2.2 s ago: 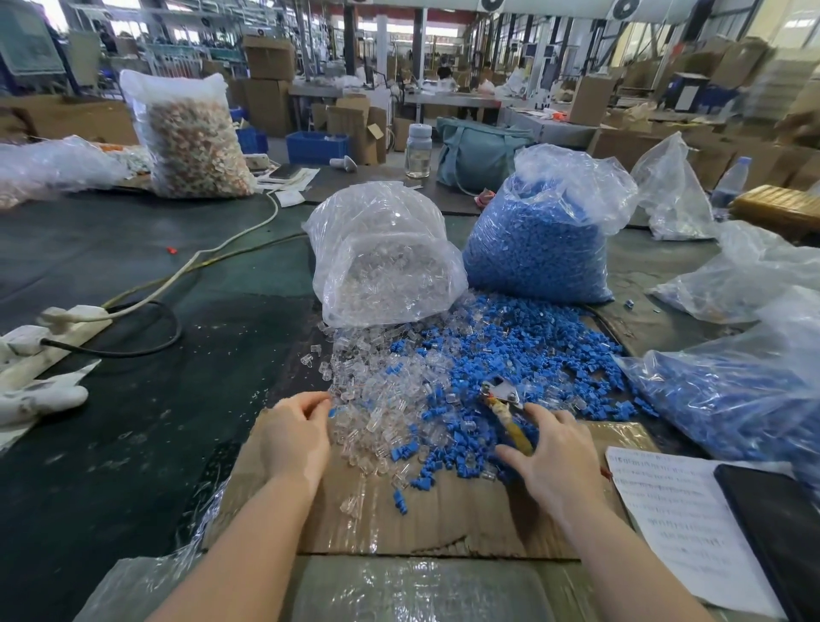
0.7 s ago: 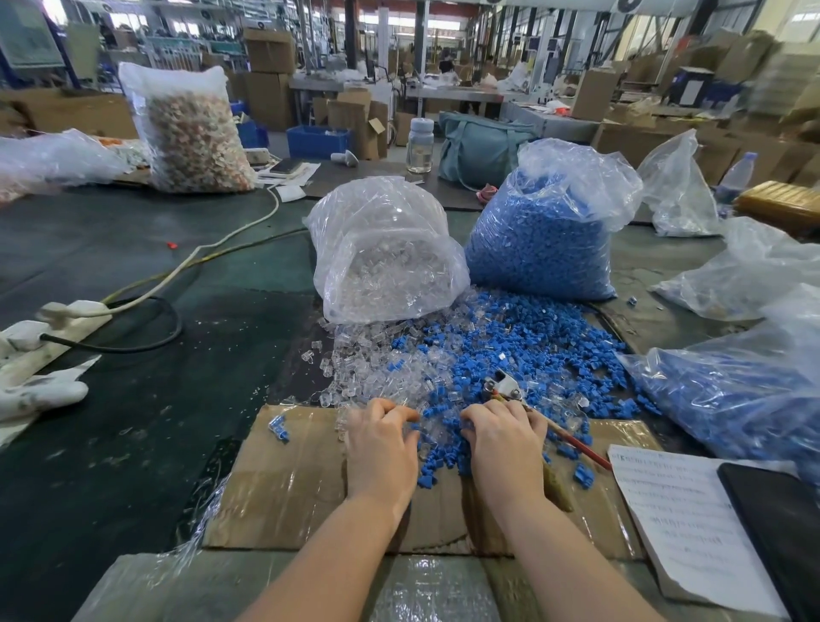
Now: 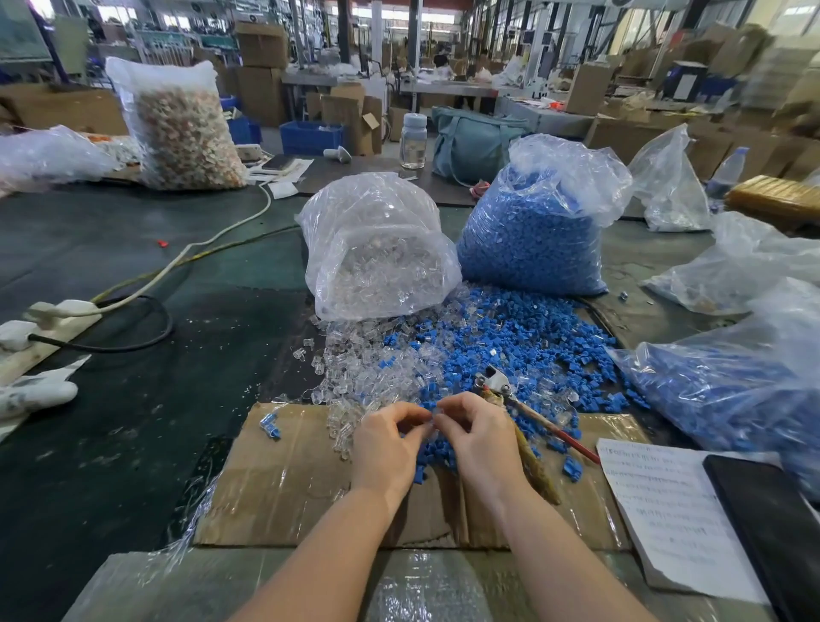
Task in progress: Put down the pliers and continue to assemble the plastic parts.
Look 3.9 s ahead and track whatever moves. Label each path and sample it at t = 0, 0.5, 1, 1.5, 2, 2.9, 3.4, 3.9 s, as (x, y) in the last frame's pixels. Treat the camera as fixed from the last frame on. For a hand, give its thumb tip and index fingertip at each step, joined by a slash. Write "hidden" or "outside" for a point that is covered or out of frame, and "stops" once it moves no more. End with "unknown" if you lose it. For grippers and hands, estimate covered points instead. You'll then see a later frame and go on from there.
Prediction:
pliers with yellow and red handles: (528, 428) (528, 428) (528, 428) (528, 428) (528, 428) (528, 428) (528, 428) (507, 414)
small blue and clear plastic part: (432, 418) (422, 427) (412, 433) (415, 430) (427, 429) (430, 419) (432, 414) (428, 406)
left hand: (431, 422)/(435, 412) (416, 426)/(420, 425) (409, 430)/(413, 429) (409, 427)/(415, 423) (423, 429)/(430, 423) (423, 419)/(427, 413) (431, 415)/(432, 410) (427, 408)/(427, 401)
right hand: (434, 412)/(432, 406) (452, 429)/(441, 415) (416, 462)/(411, 455) (437, 435)/(435, 436) (434, 425)/(444, 434) (432, 413)/(433, 415) (431, 415)/(426, 405) (494, 422)/(543, 400)

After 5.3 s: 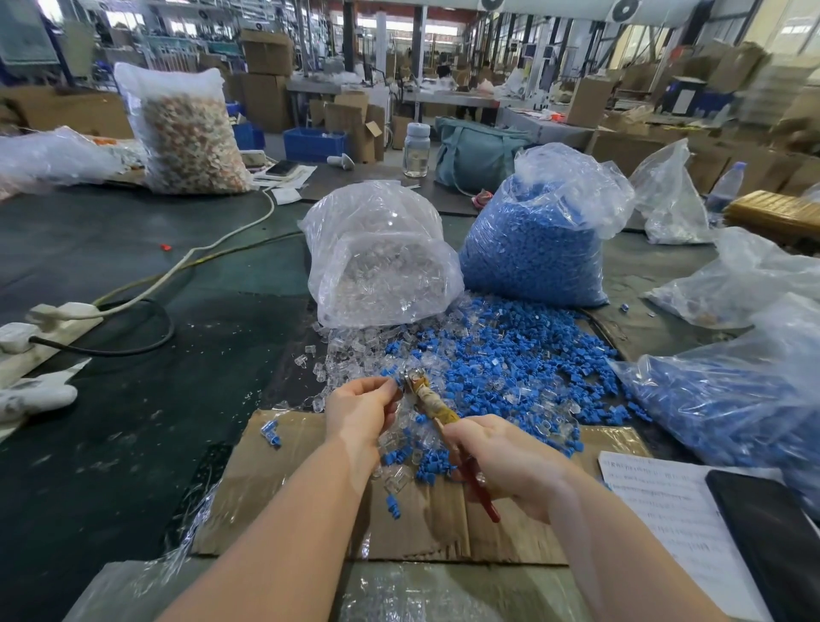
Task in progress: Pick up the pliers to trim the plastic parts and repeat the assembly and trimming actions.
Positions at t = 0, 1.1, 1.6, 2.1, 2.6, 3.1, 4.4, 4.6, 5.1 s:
pliers with yellow and red handles: (450, 433) (456, 436) (458, 438) (460, 439) (462, 440) (461, 446) (466, 450) (468, 441) (469, 440)
small blue and clear plastic part: (400, 383) (403, 387) (407, 385) (410, 386) (411, 387) (412, 398) (421, 394) (413, 387) (413, 385)
left hand: (393, 386)/(393, 382) (399, 391)/(399, 387) (401, 383)/(402, 381) (404, 393)/(405, 388) (403, 386)/(406, 383) (405, 401)/(406, 398) (410, 398)/(412, 396) (404, 391)/(405, 386) (407, 390)/(407, 383)
right hand: (442, 428)/(445, 446) (462, 470)/(459, 456) (474, 482)/(465, 459) (478, 486)/(470, 462) (485, 487)/(469, 462) (472, 475)/(464, 466) (482, 489)/(463, 474) (483, 498)/(443, 458) (478, 493)/(439, 442)

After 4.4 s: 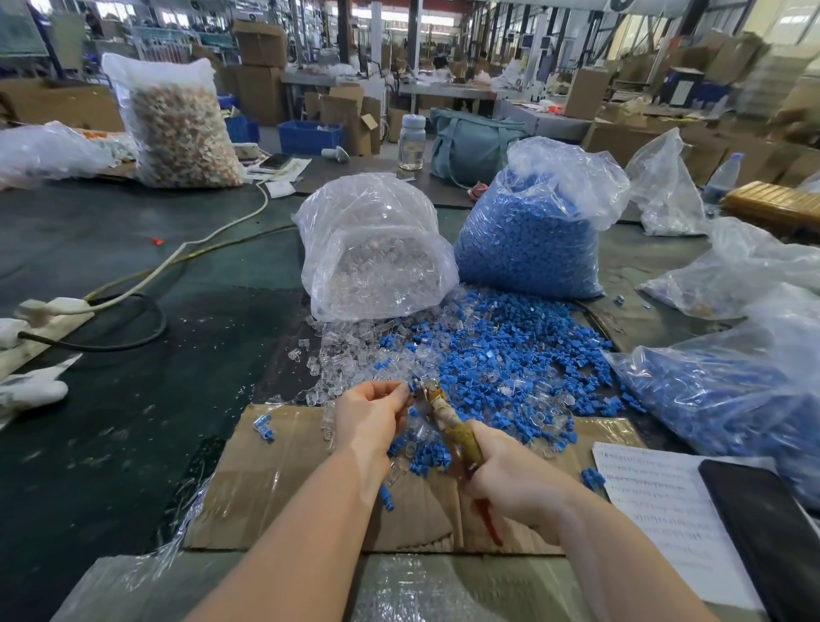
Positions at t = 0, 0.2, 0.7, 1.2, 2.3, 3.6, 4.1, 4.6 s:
right hand: (474, 480)/(455, 465) (475, 490)/(435, 450) (470, 484)/(431, 434) (455, 470)/(447, 448) (481, 490)/(433, 451) (494, 515)/(450, 473) (485, 517)/(438, 472) (468, 506)/(436, 469)

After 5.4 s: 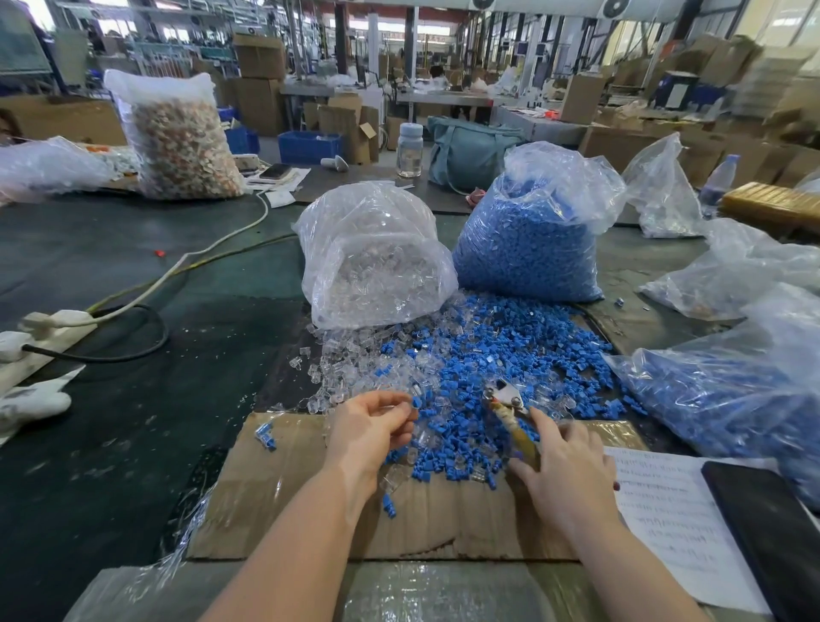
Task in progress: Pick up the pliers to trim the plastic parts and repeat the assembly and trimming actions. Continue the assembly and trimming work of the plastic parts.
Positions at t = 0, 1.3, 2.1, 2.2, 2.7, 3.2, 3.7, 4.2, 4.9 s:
pliers with yellow and red handles: (520, 432) (540, 445) stops
small blue and clear plastic part: (415, 404) hidden (280, 431) stops
small blue and clear plastic part: hidden hidden hidden hidden hidden hidden (436, 431) (420, 420) (428, 445)
left hand: (406, 412)/(409, 402) (335, 408)/(335, 393) (418, 436)/(416, 420) (417, 438)/(417, 425) (414, 432)/(413, 422) (445, 438)/(449, 421) (436, 424)/(433, 430) (407, 423)/(421, 415) (414, 441)/(420, 437)
right hand: (504, 445)/(535, 396) (432, 450)/(428, 440) (412, 465)/(422, 458) (414, 462)/(422, 454) (438, 454)/(448, 462) (456, 444)/(463, 451) (459, 442)/(465, 450) (445, 436)/(449, 446) (433, 447)/(436, 451)

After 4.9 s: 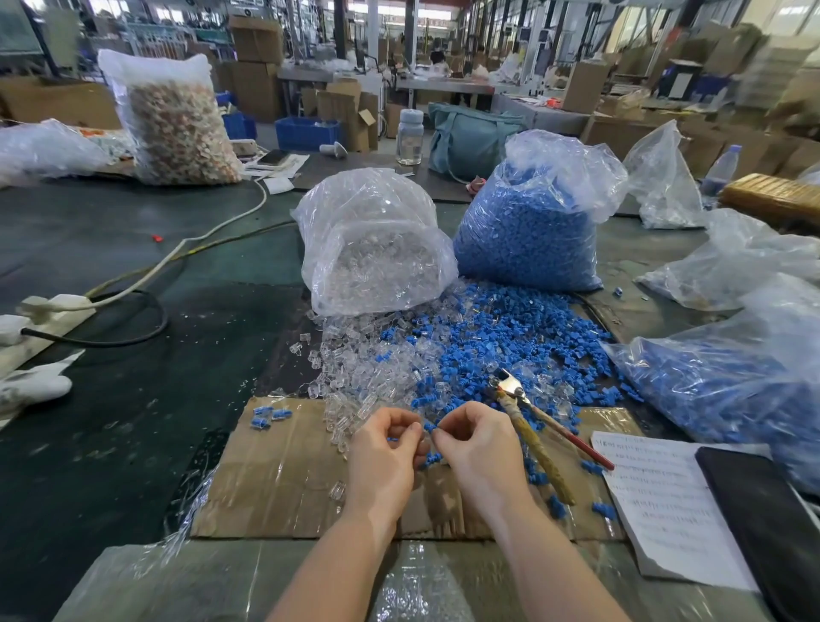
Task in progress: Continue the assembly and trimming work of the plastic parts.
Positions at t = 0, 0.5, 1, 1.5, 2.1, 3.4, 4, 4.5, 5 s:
pliers with yellow and red handles: (538, 430) (538, 430) (538, 430) (538, 430) (538, 430) (524, 417) (461, 414) stops
small blue and clear plastic part: (428, 428) (434, 428) (428, 429) (429, 427) (430, 430) (423, 408) (411, 364) (404, 352) (402, 352)
left hand: (414, 424)/(420, 421) (425, 433)/(437, 419) (413, 428)/(426, 415) (422, 428)/(428, 415) (422, 434)/(428, 418) (418, 413)/(421, 401) (404, 369)/(406, 359) (394, 355)/(397, 346) (391, 354)/(393, 345)
right hand: (433, 430)/(436, 434) (434, 427)/(432, 430) (429, 437)/(416, 419) (427, 434)/(430, 439) (430, 435)/(414, 414) (516, 427)/(546, 416) (455, 404)/(455, 426) (451, 446)/(445, 428) (456, 449)/(443, 424)

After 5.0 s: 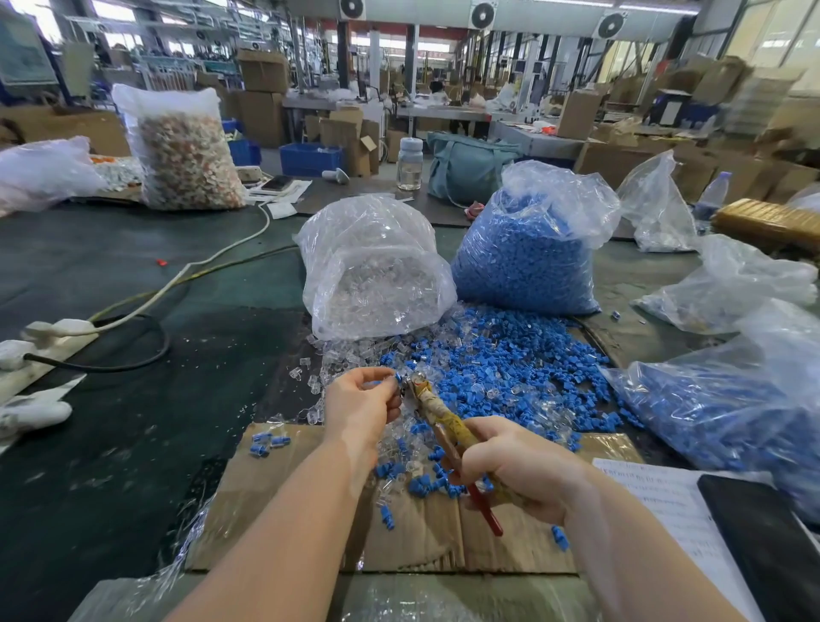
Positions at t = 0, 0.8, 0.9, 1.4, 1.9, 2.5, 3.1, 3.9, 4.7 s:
pliers with yellow and red handles: (456, 441) (454, 447) (453, 447) (454, 451) (460, 453) (459, 454) (459, 460) (458, 461) (456, 450)
small blue and clear plastic part: (401, 378) (403, 383) (402, 386) (399, 392) (402, 391) (400, 396) (400, 403) (403, 403) (396, 402)
left hand: (391, 380)/(393, 371) (394, 391)/(396, 381) (391, 393)/(395, 383) (389, 394)/(396, 387) (392, 396)/(398, 390) (390, 401)/(404, 394) (390, 406)/(401, 399) (390, 405)/(400, 397) (388, 407)/(395, 395)
right hand: (455, 479)/(442, 453) (462, 492)/(433, 454) (463, 496)/(431, 457) (466, 500)/(438, 467) (476, 503)/(448, 473) (481, 503)/(453, 469) (475, 512)/(443, 475) (470, 513)/(438, 473) (467, 512)/(452, 464)

